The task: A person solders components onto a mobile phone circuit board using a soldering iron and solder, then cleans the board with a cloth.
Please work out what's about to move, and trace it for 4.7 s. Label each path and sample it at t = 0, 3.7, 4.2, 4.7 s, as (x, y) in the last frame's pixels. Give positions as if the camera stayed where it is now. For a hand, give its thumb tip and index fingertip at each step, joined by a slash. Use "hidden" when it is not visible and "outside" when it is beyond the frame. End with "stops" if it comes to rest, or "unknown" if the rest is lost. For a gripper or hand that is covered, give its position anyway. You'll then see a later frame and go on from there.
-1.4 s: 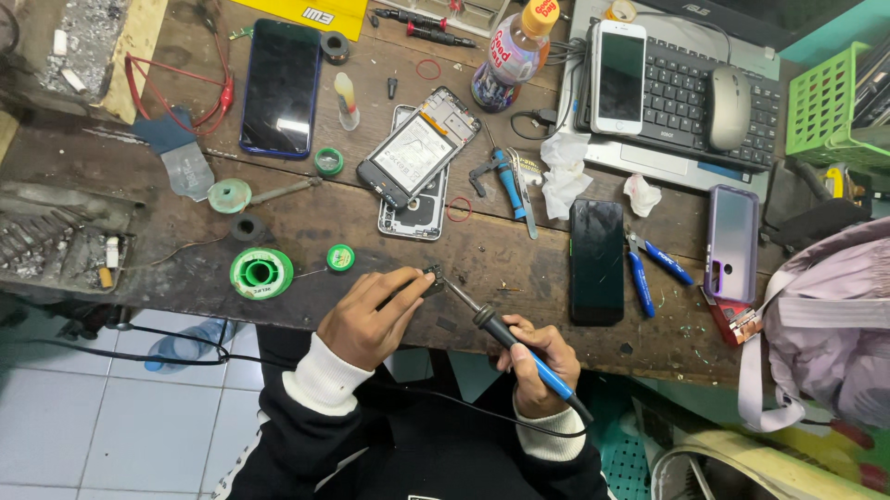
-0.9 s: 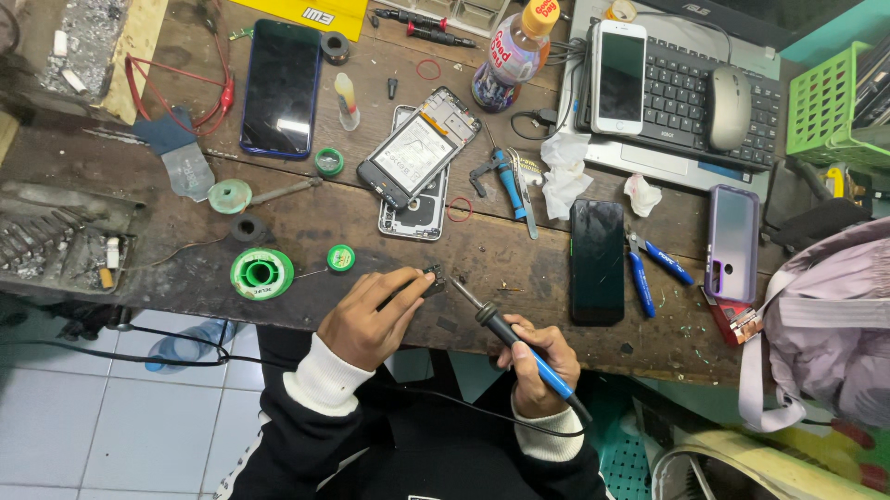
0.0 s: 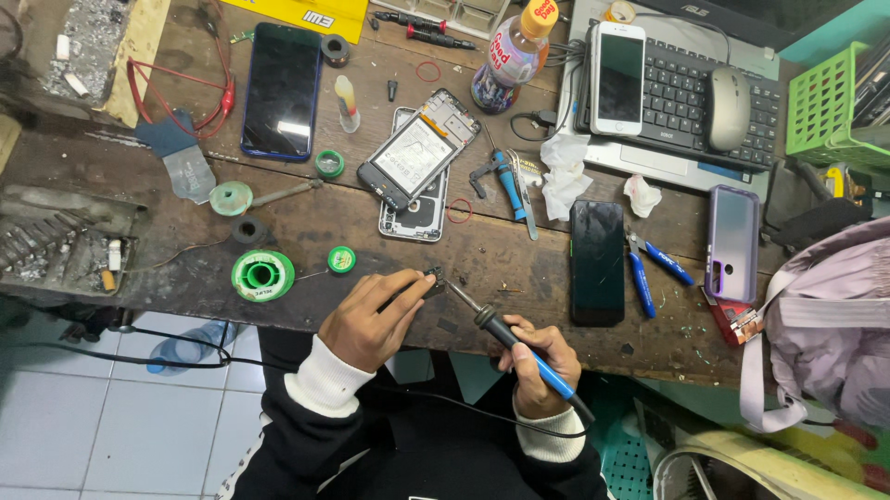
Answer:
blue-handled soldering iron: (506, 337) hidden hidden (556, 332)
small green phone circuit board: (430, 283) outside (4, 375) (125, 337)
left hand: (420, 304)/(431, 286) (13, 356)/outside (69, 353)/outside (170, 327)/(103, 346)

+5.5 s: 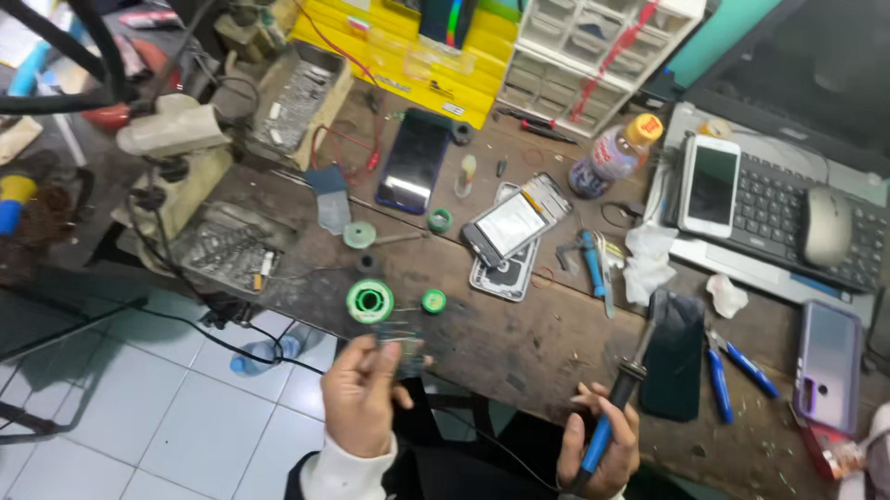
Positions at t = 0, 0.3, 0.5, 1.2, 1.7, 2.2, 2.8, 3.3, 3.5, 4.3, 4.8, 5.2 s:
blue-handled soldering iron: (617, 397) (637, 423) (645, 431) (593, 409) (593, 408) (590, 409) (589, 409) (587, 409) (586, 407) stops
small green phone circuit board: (400, 351) (510, 355) (507, 351) (503, 356) stops
left hand: (396, 354)/(399, 352) (513, 368)/(514, 347) (511, 363)/(510, 339) (507, 376)/(503, 341) stops
right hand: (580, 423)/(603, 406) (642, 454)/(664, 427) (655, 453)/(660, 443) (597, 420)/(592, 410) (595, 418)/(589, 411) (592, 421)/(589, 412) (592, 422)/(588, 411) (589, 420)/(585, 411) (589, 422)/(585, 413) stops

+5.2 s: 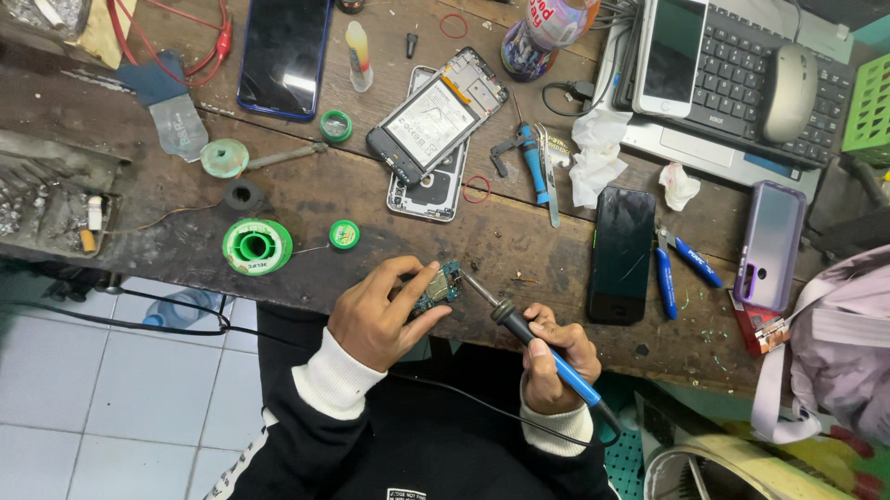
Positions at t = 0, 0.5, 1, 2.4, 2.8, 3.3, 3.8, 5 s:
blue-handled soldering iron: (528, 336) (541, 329) (560, 302) (524, 248) (547, 350) (527, 363) (528, 362) (558, 426)
small green phone circuit board: (435, 286) (433, 286) (463, 322) (428, 318) (420, 332) (421, 334) (419, 333) (433, 339)
left hand: (451, 311)/(435, 275) (448, 310)/(431, 274) (425, 315)/(462, 322) (457, 326)/(454, 313) (434, 338)/(439, 343) (434, 336)/(436, 353) (433, 338)/(435, 353) (447, 349)/(452, 341)
right hand: (537, 349)/(534, 345) (554, 345)/(551, 343) (520, 345)/(555, 320) (526, 260)/(502, 271) (554, 374)/(556, 361) (535, 379)/(531, 374) (534, 377)/(530, 373) (575, 456)/(567, 441)

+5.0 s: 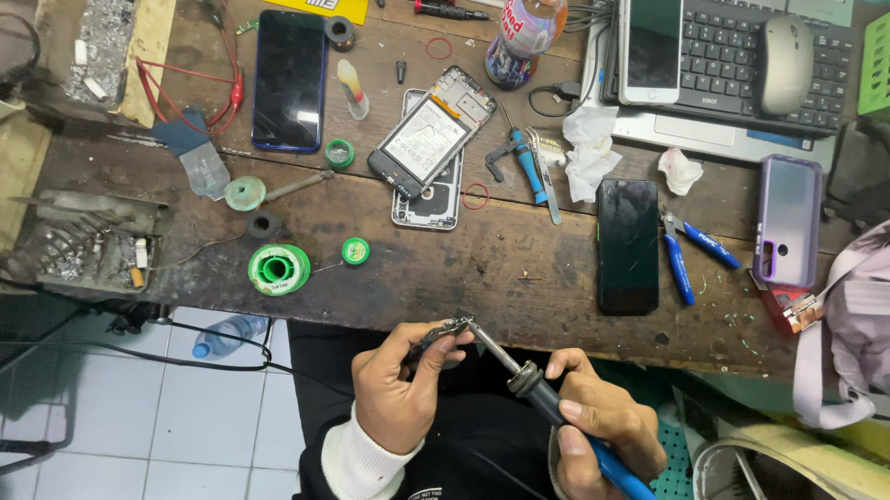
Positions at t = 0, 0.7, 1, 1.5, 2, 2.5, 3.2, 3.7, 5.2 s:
blue-handled soldering iron: (553, 407) (553, 408) (548, 409) (568, 415) (562, 331) (543, 321) (542, 319) (546, 320) hidden
small green phone circuit board: (437, 337) (437, 338) (435, 337) (441, 333) (437, 299) (437, 296) (438, 295) (438, 295) (468, 274)
left hand: (450, 346)/(455, 338) (452, 344)/(453, 330) (447, 341)/(451, 328) (451, 344)/(453, 345) (450, 309)/(438, 306) (449, 307)/(440, 304) (450, 309)/(441, 303) (451, 309)/(442, 301) (449, 281)/(447, 257)
right hand: (572, 435)/(562, 421) (573, 429)/(564, 420) (556, 439)/(552, 425) (584, 443)/(578, 427) (563, 353)/(570, 326) (552, 334)/(547, 325) (547, 333)/(542, 324) (554, 333)/(546, 325) (492, 318)/(518, 267)

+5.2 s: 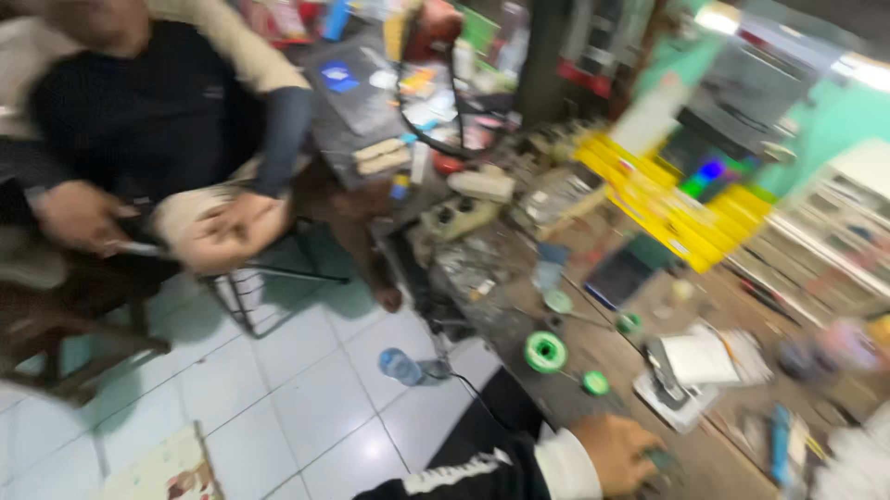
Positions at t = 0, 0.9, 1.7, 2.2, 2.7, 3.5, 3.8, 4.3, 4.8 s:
blue-handled soldering iron: hidden (396, 306) (422, 250) (433, 251) (479, 256) stops
small green phone circuit board: (658, 460) (631, 435) (631, 435) (631, 435) (631, 435) (638, 445) (669, 472) (652, 483) (632, 470)
left hand: (636, 452)/(644, 434) (389, 343)/(398, 326) (391, 267)/(404, 254) (409, 264)/(402, 262) (466, 286)/(453, 264) (627, 471)/(655, 422) (647, 495)/(666, 432) (632, 481)/(641, 481) (624, 475)/(618, 470)
right hand: (690, 492)/(737, 472) outside/(711, 473) unknown

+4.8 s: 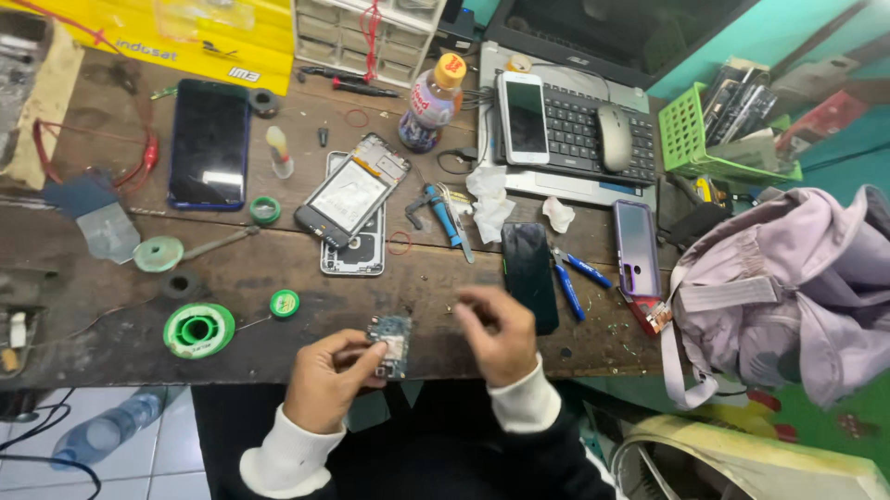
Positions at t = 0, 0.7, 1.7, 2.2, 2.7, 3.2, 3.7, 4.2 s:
small green phone circuit board: (388, 346) (376, 312) (390, 342) (397, 349) (380, 339) (386, 348) (368, 353) (385, 356)
crumpled white tissue cloth: (488, 201) (454, 312) (419, 363) (422, 366) (433, 358) (417, 383) (456, 323) (430, 358)
left hand: (385, 357)/(379, 355) (388, 324)/(369, 330) (398, 357)/(373, 382) (401, 361)/(382, 382) (383, 355)/(362, 377) (393, 361)/(370, 389) (373, 366)/(342, 394) (391, 373)/(368, 394)
right hand: (459, 318)/(458, 303) (464, 322)/(478, 291) (429, 371)/(431, 346) (421, 368)/(428, 350) (441, 359)/(441, 346) (420, 377)/(419, 372) (465, 331)/(466, 316) (443, 365)/(437, 352)

